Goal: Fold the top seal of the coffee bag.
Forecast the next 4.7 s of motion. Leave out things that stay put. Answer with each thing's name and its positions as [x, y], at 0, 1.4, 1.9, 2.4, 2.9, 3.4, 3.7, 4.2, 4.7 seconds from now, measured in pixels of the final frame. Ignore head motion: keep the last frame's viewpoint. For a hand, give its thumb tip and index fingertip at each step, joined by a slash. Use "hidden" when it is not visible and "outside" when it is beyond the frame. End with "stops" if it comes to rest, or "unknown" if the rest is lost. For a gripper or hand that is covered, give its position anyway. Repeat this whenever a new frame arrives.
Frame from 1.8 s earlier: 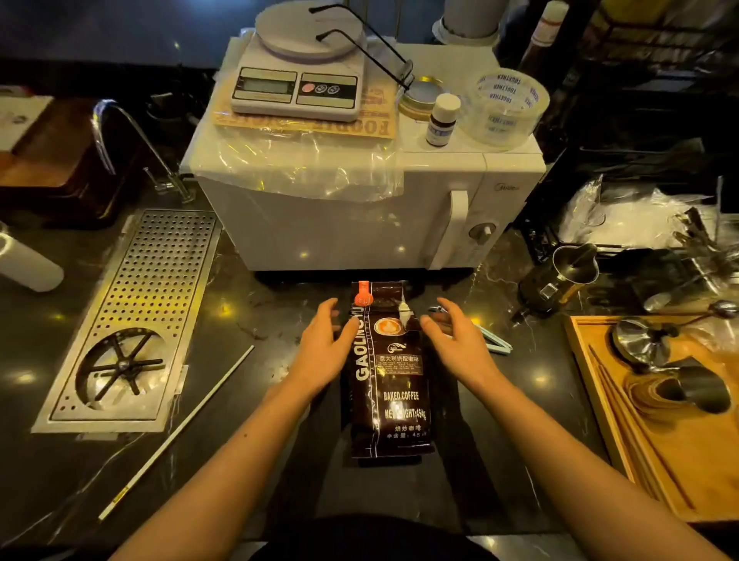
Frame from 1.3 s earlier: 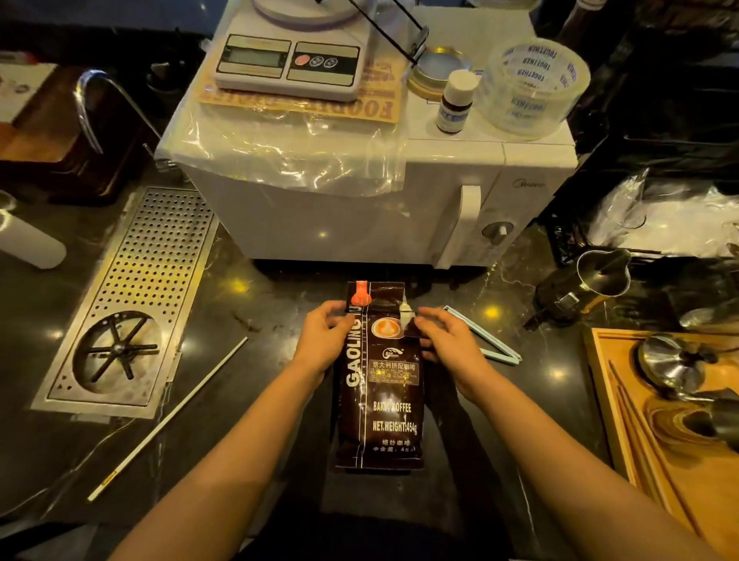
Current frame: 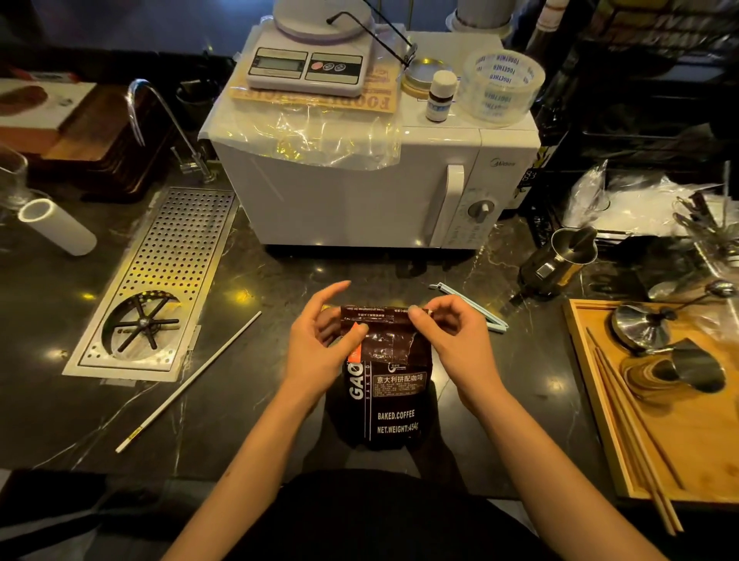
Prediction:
left hand: [366, 329]/[354, 290] [381, 320]/[379, 333] [364, 310]/[379, 326] [353, 302]/[365, 333] [379, 327]/[377, 335] [384, 323]/[385, 316] [387, 323]/[385, 321] [381, 327]/[381, 329] [370, 328]/[372, 322]
right hand: [411, 310]/[420, 313] [400, 317]/[408, 336] [417, 310]/[406, 330] [426, 307]/[413, 337] [419, 308]/[407, 333] [401, 320]/[400, 319] [392, 322]/[394, 324] [400, 325]/[403, 330] [407, 322]/[416, 327]

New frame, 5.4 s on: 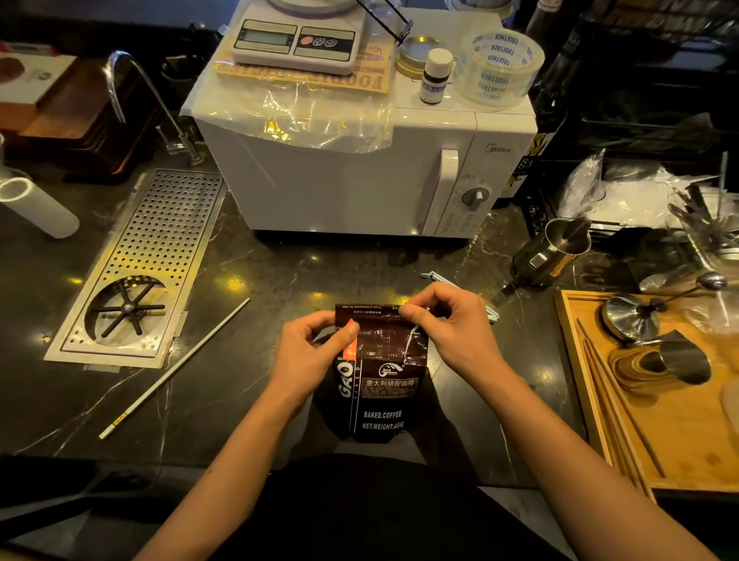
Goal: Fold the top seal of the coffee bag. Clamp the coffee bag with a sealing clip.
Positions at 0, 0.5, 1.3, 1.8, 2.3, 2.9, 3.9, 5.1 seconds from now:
light blue sealing clip: [462, 294] [462, 294] [454, 309] [424, 278] [395, 331] [374, 329] [365, 326] [362, 332]
left hand: [356, 328]/[359, 320] [356, 322]/[359, 314] [356, 324]/[359, 316] [356, 322]/[359, 315] [355, 322]/[360, 314] [358, 325]/[356, 312] [347, 331]/[343, 312] [329, 336]/[331, 326]
right hand: [402, 308]/[406, 311] [447, 296]/[440, 296] [467, 334]/[467, 330] [461, 316]/[453, 307] [434, 331]/[431, 317] [416, 331]/[417, 303] [407, 329]/[410, 309] [405, 334]/[406, 313]

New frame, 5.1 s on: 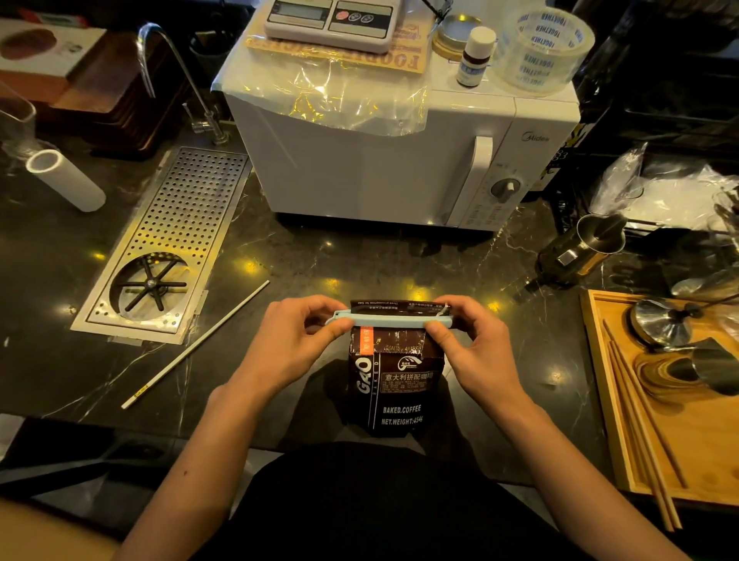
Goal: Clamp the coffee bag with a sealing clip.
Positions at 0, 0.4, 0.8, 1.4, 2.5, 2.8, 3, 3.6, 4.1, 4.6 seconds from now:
light blue sealing clip: [391, 319] [395, 327] [385, 330] [387, 328] [397, 331] [396, 332] [396, 335] [401, 333] [399, 332] [398, 338]
left hand: [351, 322]/[353, 313] [371, 325]/[362, 325] [372, 330]/[370, 316] [379, 329]/[373, 312] [364, 331]/[372, 315] [364, 327]/[371, 311] [384, 317]/[387, 309] [397, 313]/[396, 313] [392, 315]/[384, 316] [382, 316]/[385, 318]
right hand: [428, 325]/[430, 304] [421, 335]/[422, 309] [393, 334]/[384, 310] [396, 332]/[404, 301] [437, 336]/[437, 316] [434, 333]/[432, 314] [422, 322]/[421, 315] [412, 310]/[411, 316] [414, 311]/[421, 317] [426, 312]/[424, 321]

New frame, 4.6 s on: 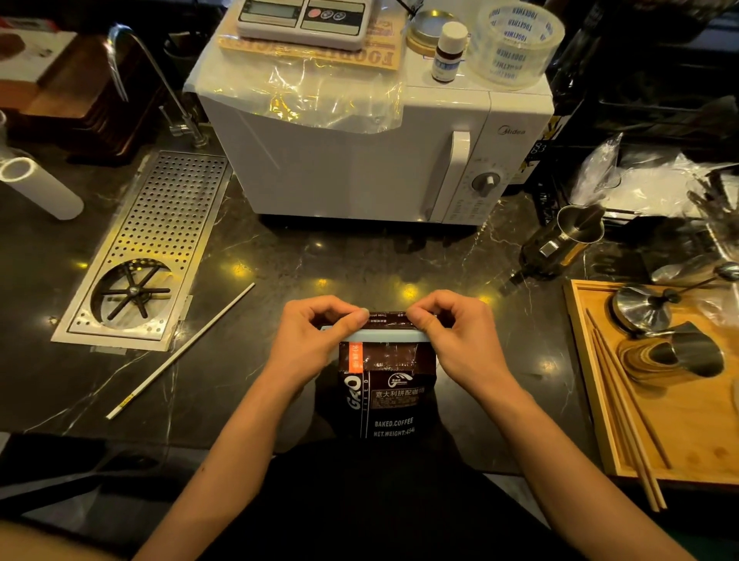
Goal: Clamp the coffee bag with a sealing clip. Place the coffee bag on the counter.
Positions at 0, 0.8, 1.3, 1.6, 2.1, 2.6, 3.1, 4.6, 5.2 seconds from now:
dark brown coffee bag with orange label: [387, 378] [389, 376] [388, 331] [391, 314] [395, 318] [398, 323] [392, 323] outside hidden
light blue sealing clip: [382, 335] [383, 333] [387, 287] [396, 270] [401, 275] [404, 281] [391, 276] hidden hidden
left hand: [366, 314]/[368, 316] [367, 318]/[365, 318] [371, 276]/[372, 275] [385, 259]/[384, 253] [391, 260]/[394, 256] [381, 263]/[384, 262] [382, 319]/[352, 251] unknown
right hand: [410, 308]/[407, 317] [413, 315]/[415, 318] [414, 279]/[415, 276] [417, 258]/[417, 258] [419, 254]/[418, 256] [429, 263]/[432, 271] [408, 330]/[426, 280] unknown

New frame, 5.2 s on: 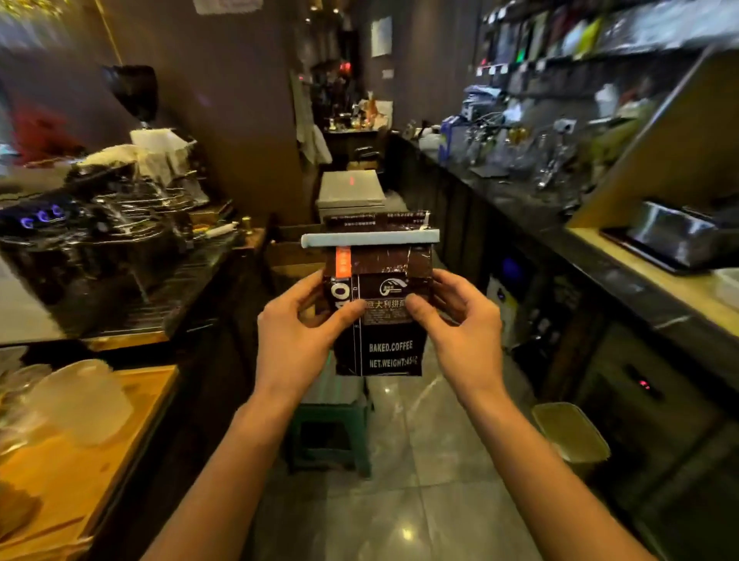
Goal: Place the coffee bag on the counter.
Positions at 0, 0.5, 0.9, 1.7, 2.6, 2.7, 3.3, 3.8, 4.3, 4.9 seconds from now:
dark brown coffee bag with orange label: [379, 296] [457, 244] [431, 208] [490, 165] [496, 145] [503, 143] [539, 150] [540, 169] [559, 183] [574, 187]
light blue sealing clip: [371, 238] [457, 202] [433, 178] [492, 146] [501, 128] [508, 127] [549, 136] [553, 160] [575, 176] [589, 181]
left hand: [372, 303]/[350, 261] [443, 246]/[434, 218] [421, 211]/[415, 189] [484, 168]/[477, 153] [490, 147]/[490, 138] [496, 146]/[498, 138] [532, 149]/[536, 142] [534, 169]/[542, 162] [555, 180]/[562, 181] [570, 183]/[573, 191]
right hand: [415, 297]/[428, 268] [480, 246]/[492, 227] [448, 210]/[459, 197] [501, 167]/[511, 160] [498, 150]/[510, 140] [504, 148]/[516, 139] [538, 156]/[554, 150] [534, 173]/[549, 172] [555, 185]/[566, 187] [569, 188]/[575, 190]

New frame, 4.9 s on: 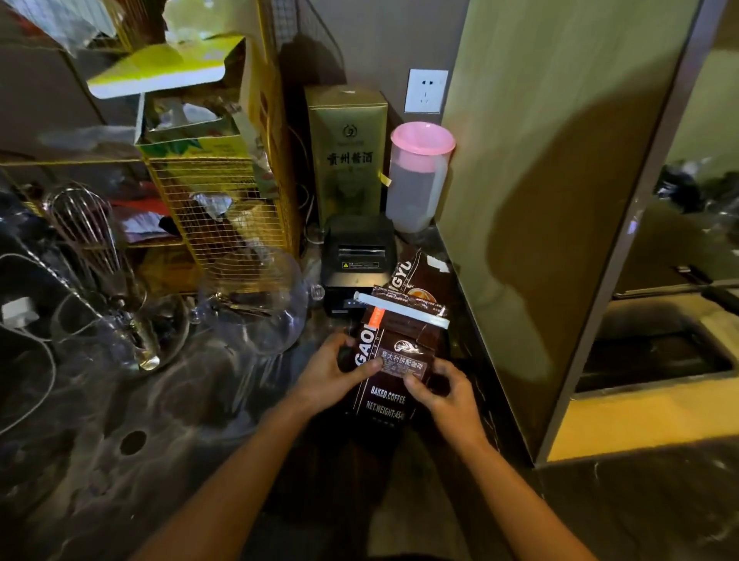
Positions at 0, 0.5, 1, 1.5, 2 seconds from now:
dark brown coffee bag with orange label: [395, 359] [399, 369] [376, 366] [376, 349] [375, 348]
light blue sealing clip: [402, 310] [408, 323] [374, 326] [372, 310] [371, 308]
dark brown coffee bag with white sticker: [418, 281] [418, 281] [384, 266] [372, 249] [372, 249]
left hand: [384, 362]/[364, 349] [386, 371]/[367, 356] [375, 390]/[352, 346] [375, 366]/[341, 323] [377, 369]/[348, 320]
right hand: [403, 378]/[414, 363] [410, 394]/[422, 378] [397, 388]/[408, 357] [391, 368]/[401, 327] [390, 367]/[404, 328]

